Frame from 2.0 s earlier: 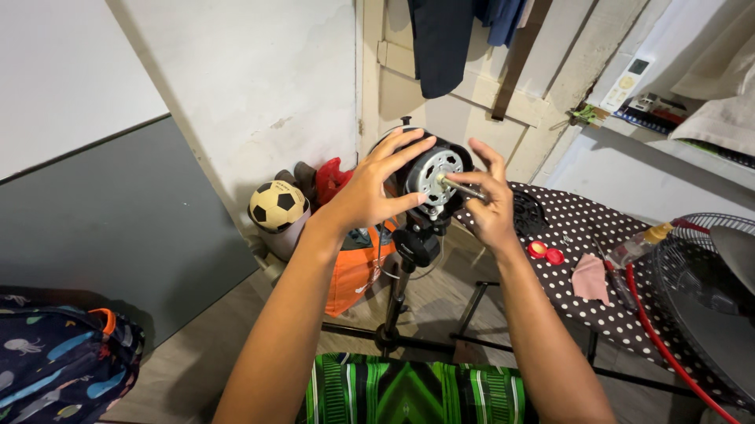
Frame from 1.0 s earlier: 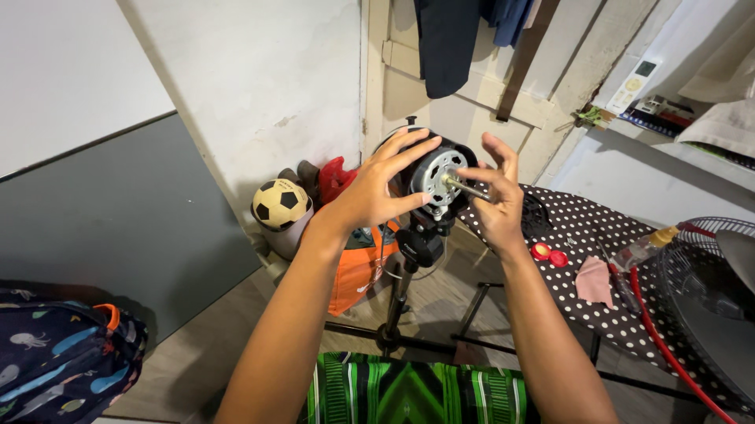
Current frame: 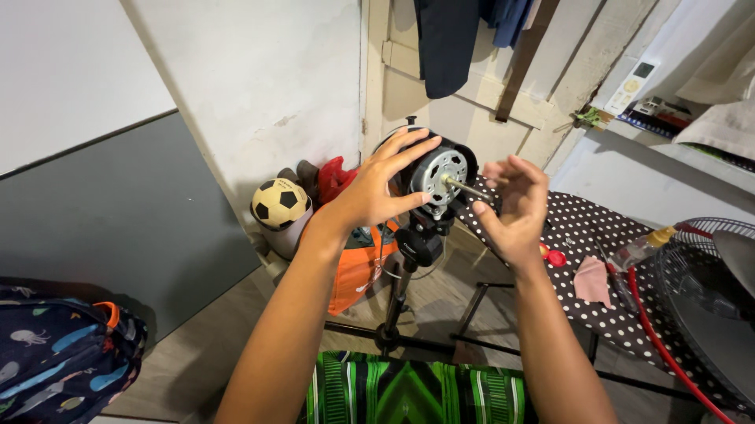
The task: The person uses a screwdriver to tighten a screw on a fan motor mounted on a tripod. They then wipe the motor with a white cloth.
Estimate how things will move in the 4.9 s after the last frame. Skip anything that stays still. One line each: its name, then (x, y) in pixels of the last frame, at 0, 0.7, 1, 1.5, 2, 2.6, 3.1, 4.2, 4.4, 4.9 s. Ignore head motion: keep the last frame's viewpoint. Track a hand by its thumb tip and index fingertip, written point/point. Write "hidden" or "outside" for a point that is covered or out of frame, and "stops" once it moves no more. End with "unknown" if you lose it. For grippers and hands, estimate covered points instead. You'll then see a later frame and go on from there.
right hand: (477, 201)/(511, 159) (488, 205)/(532, 171) (531, 187)/(459, 178) (519, 190)/(451, 176) (525, 187)/(458, 175) (486, 206)/(518, 168) (487, 205)/(541, 165) (518, 187)/(457, 172) (527, 183)/(458, 178) (518, 178)/(451, 182)

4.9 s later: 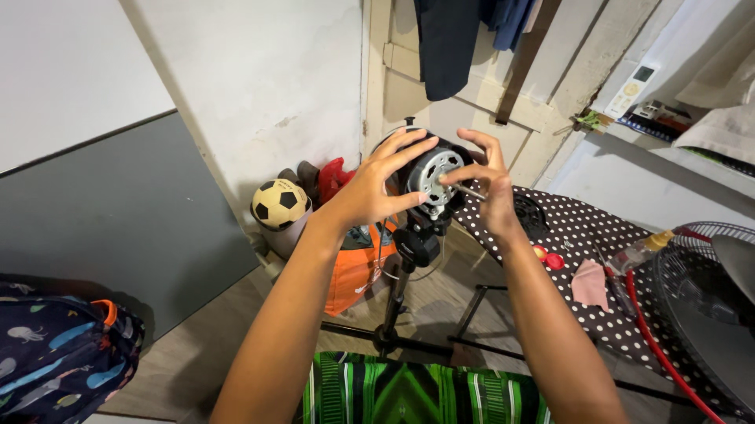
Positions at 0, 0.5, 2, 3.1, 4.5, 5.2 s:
right hand: (514, 180)/(448, 183) (473, 204)/(502, 170) (517, 184)/(450, 179) (512, 186)/(444, 185) (481, 207)/(528, 177) (515, 186)/(449, 177)

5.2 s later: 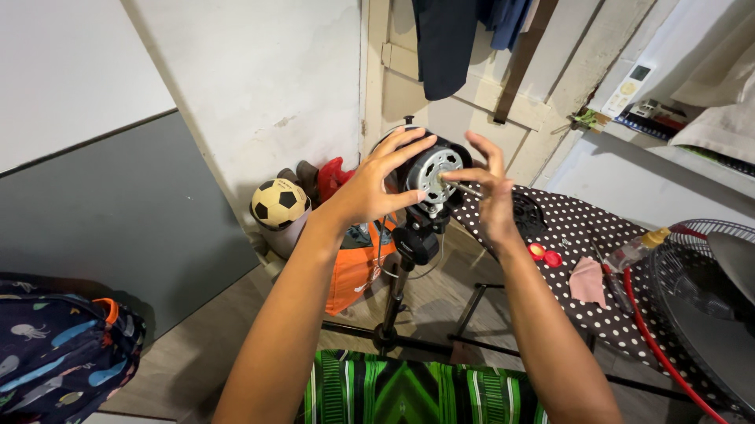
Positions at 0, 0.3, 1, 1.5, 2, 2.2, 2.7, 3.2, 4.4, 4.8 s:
right hand: (515, 184)/(448, 175) (515, 181)/(449, 175) (520, 195)/(450, 180) (516, 188)/(448, 177) (513, 191)/(447, 175) (514, 202)/(460, 172) (489, 206)/(528, 180) (481, 204)/(510, 187) (479, 200)/(501, 187) (474, 200)/(494, 188)

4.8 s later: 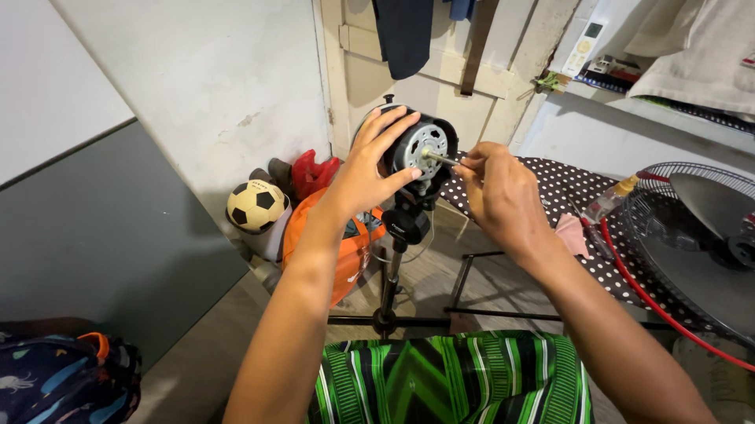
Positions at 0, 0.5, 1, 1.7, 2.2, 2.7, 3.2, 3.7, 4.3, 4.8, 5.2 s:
right hand: (460, 169)/(479, 154) (458, 168)/(480, 153) (460, 165)/(480, 145) (460, 168)/(473, 143) (462, 165)/(476, 141) (463, 163)/(476, 142) (473, 173)/(454, 136) (456, 176)/(455, 131) (464, 178)/(445, 142) stops

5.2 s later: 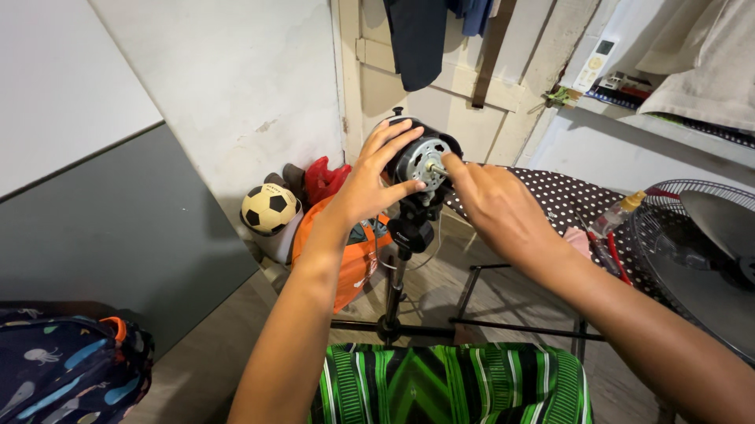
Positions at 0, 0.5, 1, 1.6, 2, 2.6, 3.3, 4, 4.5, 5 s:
black fan motor with metal shaft: (416, 158) (418, 157) (419, 156) (419, 158) (421, 158) (459, 173) (449, 173) (451, 179) stops
left hand: (423, 189)/(421, 132) (424, 191)/(422, 134) (417, 199)/(423, 132) (419, 197)/(424, 132) (399, 133)/(385, 97) (481, 169)/(431, 129) (468, 158)/(404, 137) (456, 154)/(411, 136) stops
right hand: (465, 186)/(453, 151) (465, 189)/(456, 152) (462, 192)/(449, 157) (473, 196)/(454, 160) (459, 189)/(475, 164) (490, 247)/(515, 233) (503, 227)/(538, 213) (467, 246)/(481, 207) (449, 248)/(458, 205) (481, 251)/(497, 212)

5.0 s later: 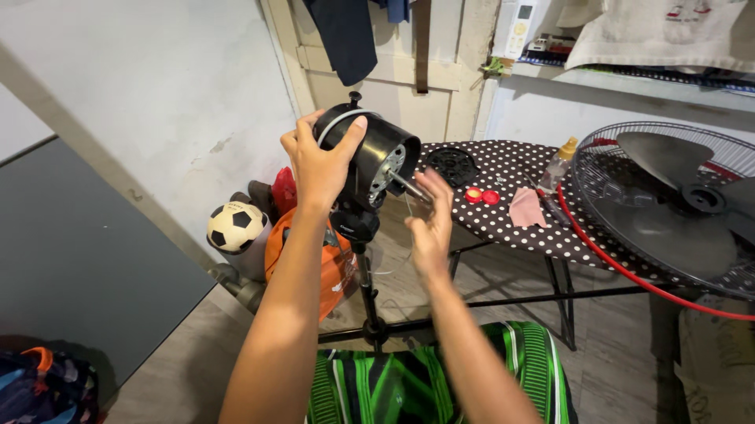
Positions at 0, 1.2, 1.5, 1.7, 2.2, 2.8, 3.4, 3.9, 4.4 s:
black fan motor with metal shaft: (368, 154) (363, 147) (363, 144) (364, 143) (364, 144) (359, 142) (341, 140) stops
left hand: (361, 122)/(322, 113) (351, 117)/(321, 112) (352, 116)/(323, 112) (352, 116)/(323, 112) (353, 117)/(322, 112) (336, 111)/(315, 117) (306, 109)/(303, 127) stops
right hand: (414, 221)/(420, 178) (425, 176)/(390, 160) (421, 170)/(384, 163) (420, 168)/(385, 169) (424, 170)/(392, 159) (394, 186)/(379, 157) (366, 180)/(359, 148) (361, 183)/(360, 148) (364, 194)/(357, 165)

